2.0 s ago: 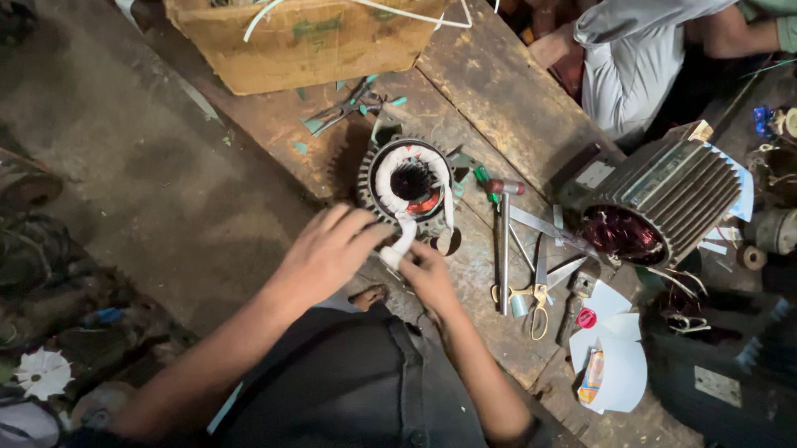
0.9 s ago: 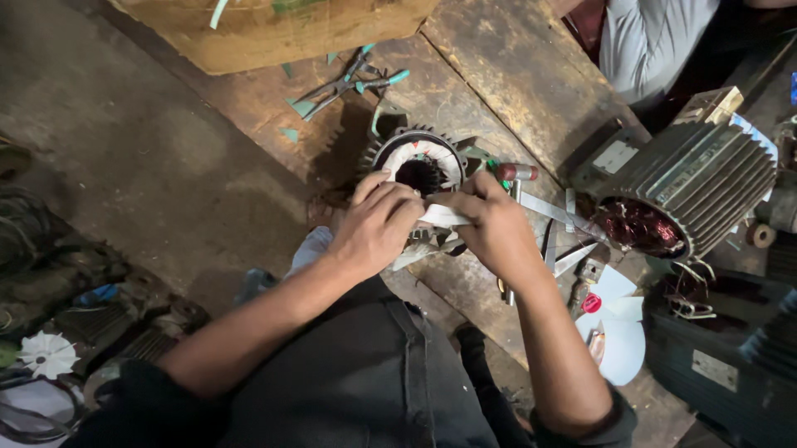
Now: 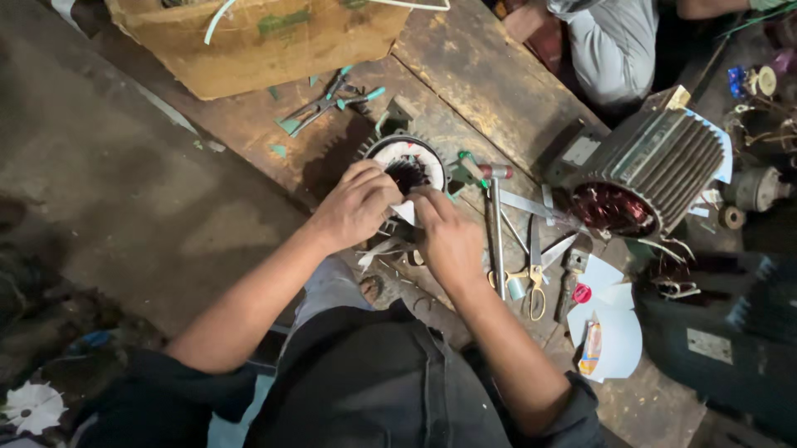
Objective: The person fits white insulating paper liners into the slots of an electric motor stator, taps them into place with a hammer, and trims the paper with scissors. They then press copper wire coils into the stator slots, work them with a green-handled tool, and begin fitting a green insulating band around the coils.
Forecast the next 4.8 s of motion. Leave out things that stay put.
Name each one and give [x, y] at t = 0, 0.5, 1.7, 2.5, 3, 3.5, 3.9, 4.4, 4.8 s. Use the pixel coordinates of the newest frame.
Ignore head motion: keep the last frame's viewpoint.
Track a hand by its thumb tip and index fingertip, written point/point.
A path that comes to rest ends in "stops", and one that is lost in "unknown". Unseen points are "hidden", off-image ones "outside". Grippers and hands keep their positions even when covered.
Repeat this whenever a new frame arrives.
white cotton binding tape with lacing loop: [403, 212] [432, 268] [432, 260] [446, 244] [434, 244] [429, 248] [413, 238] [413, 220] [438, 212]
right hand: [421, 221]/[411, 195] [450, 336]/[451, 324] [494, 292]/[504, 289] [498, 318]/[505, 306] [520, 293]/[534, 299] [538, 286]/[553, 291] [481, 253]/[498, 212] [449, 217]/[445, 186] [478, 206]/[462, 174]

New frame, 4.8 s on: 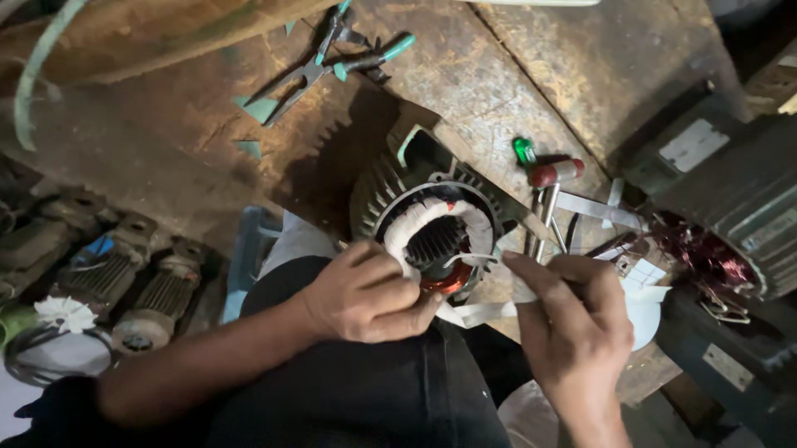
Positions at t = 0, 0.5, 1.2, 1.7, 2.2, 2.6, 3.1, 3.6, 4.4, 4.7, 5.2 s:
small finned motor stator with white-taped winding: [436, 236] [430, 233] [431, 235] [426, 236] [428, 233] [422, 231] [423, 225] [422, 221] [419, 219] [416, 222] [416, 238]
white cotton binding tape with lacing loop: [476, 312] [464, 305] [465, 311] [460, 310] [450, 308] [455, 304] [464, 296] [463, 297] [456, 307] [461, 304] [572, 250]
left hand: [427, 300]/[439, 303] [424, 294]/[432, 306] [424, 303]/[432, 304] [425, 301]/[433, 302] [423, 295]/[431, 307] [424, 294]/[431, 306] [431, 301]/[431, 300] [425, 303]/[425, 304] [423, 302]/[426, 305] [425, 299]/[430, 293] [431, 297]/[426, 289]
right hand: [532, 297]/[520, 261] [506, 259]/[474, 235] [512, 266]/[481, 239] [495, 257]/[456, 232] [494, 262]/[458, 235] [488, 258]/[450, 234] [496, 271]/[458, 239] [495, 252]/[462, 236] [472, 276]/[448, 244] [466, 267]/[440, 237] [447, 266]/[439, 255]

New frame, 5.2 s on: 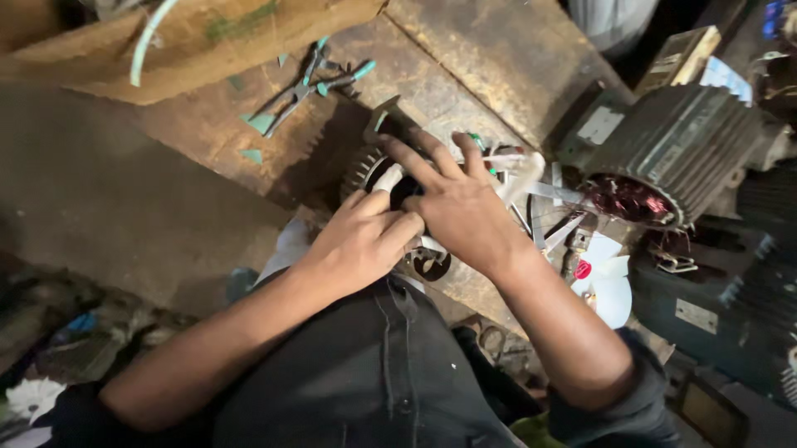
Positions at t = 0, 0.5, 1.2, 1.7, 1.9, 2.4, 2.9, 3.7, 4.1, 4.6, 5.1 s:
small finned motor stator with white-taped winding: [396, 180] [415, 187] [414, 192] [415, 195] [418, 194] [412, 188] stops
white cotton binding tape with lacing loop: [517, 178] [459, 169] [431, 270] [420, 263] [401, 305] [468, 303] [356, 342] [434, 339] [453, 308] [438, 276] [443, 249]
left hand: [417, 242]/[411, 232] [427, 234]/[419, 221] [425, 222]/[421, 208] [426, 239]/[442, 216] [418, 235]/[426, 217] [432, 245]/[425, 220] [417, 243]/[420, 232] [412, 311]/[429, 298] [413, 315]/[435, 300] [407, 263]/[416, 246] [414, 245]/[419, 234]
right hand: [425, 216]/[418, 211] [456, 287]/[455, 278] [435, 312]/[450, 285] [411, 296]/[420, 279] [397, 353]/[390, 335] [501, 302]/[475, 308] [373, 318]/[361, 293] [445, 377]/[453, 359] [448, 284]/[440, 265] [456, 271]/[452, 260] [474, 240]/[439, 215]

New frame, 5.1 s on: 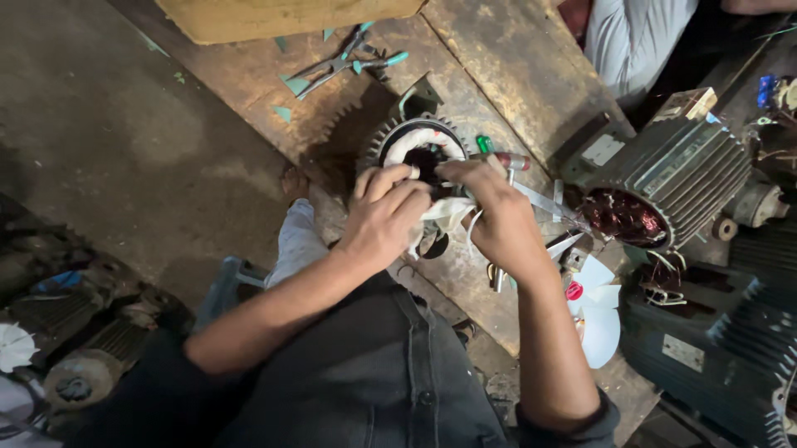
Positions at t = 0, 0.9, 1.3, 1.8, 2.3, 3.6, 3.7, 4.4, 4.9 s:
small finned motor stator with white-taped winding: [421, 159] [443, 167] [443, 173] [441, 174] [441, 167] [447, 175] [446, 173] [443, 169] [438, 177]
white cotton binding tape with lacing loop: [446, 214] [432, 213] [479, 228] [454, 211] [449, 204] [431, 301] [446, 299] [444, 244] [407, 248]
left hand: [419, 209]/[426, 196] [409, 197]/[426, 185] [430, 209]/[429, 198] [425, 221]/[431, 216] [429, 217]/[430, 209] [441, 206]/[443, 183] [438, 207]/[440, 186] [427, 219]/[425, 206] [418, 209]/[422, 199]
right hand: [476, 211]/[448, 177] [458, 220]/[448, 193] [558, 273]/[552, 254] [500, 232]/[487, 195] [479, 208]/[459, 182] [406, 377]/[398, 365] [433, 370]/[426, 351] [484, 283]/[464, 279] [398, 279]/[382, 255]

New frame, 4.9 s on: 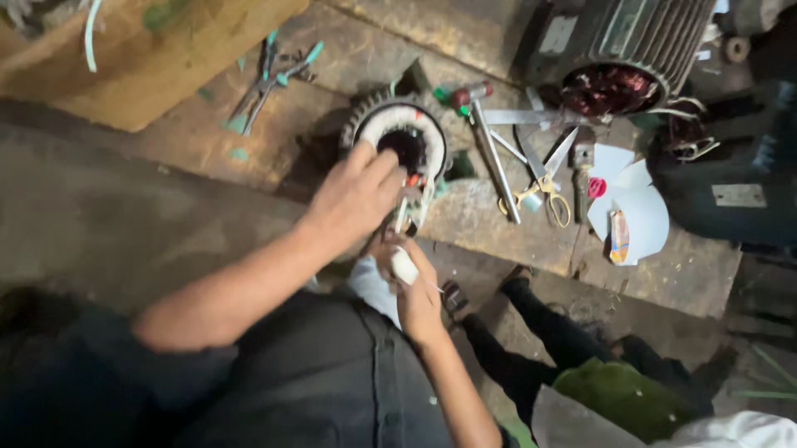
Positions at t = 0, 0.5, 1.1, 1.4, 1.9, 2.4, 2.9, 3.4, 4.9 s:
white cotton binding tape with lacing loop: [401, 221] [414, 213] [392, 201] [382, 199] [383, 207] [385, 217] [386, 223] [386, 219] [375, 230]
red-headed hammer with steel handle: [489, 144] [489, 144] [482, 126] [564, 127] [480, 221] [550, 111] [471, 142] [481, 133] [499, 149]
left hand: [394, 181]/[394, 170] [424, 217]/[408, 205] [380, 224]/[367, 225] [350, 175]/[361, 200] [359, 184]/[371, 193] [366, 201]/[377, 198] [368, 205]/[376, 201] [368, 200]/[372, 196] [367, 259]/[353, 234]
right hand: [403, 254]/[382, 239] [413, 314]/[415, 295] [486, 154]/[496, 129] [578, 188]/[579, 140] [504, 228]/[472, 197] [529, 185]/[521, 139] [509, 195]/[480, 146] [528, 178]/[494, 131] [427, 261]/[406, 247]

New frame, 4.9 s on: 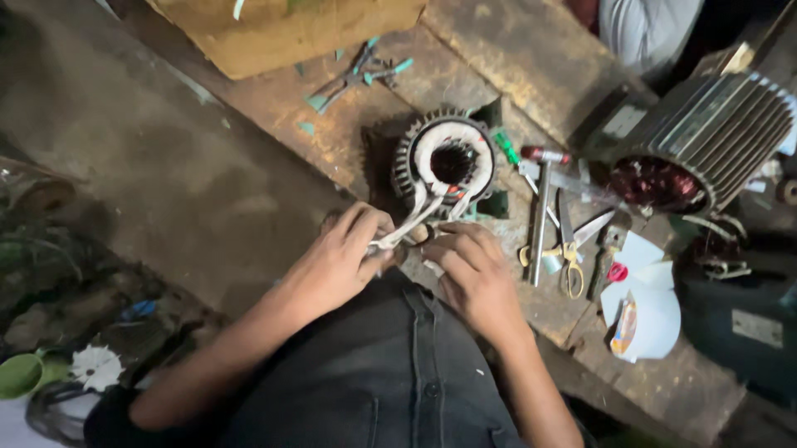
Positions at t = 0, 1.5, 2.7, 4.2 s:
white cotton binding tape with lacing loop: [405, 229] [413, 252] [428, 263] [475, 268]
left hand: [388, 253]/[385, 226] [373, 276]/[388, 274] [390, 304]/[396, 289] [423, 263]/[428, 228]
right hand: [441, 274]/[427, 254] [387, 336]/[394, 310] [446, 358]/[452, 369] [550, 338]/[531, 333]

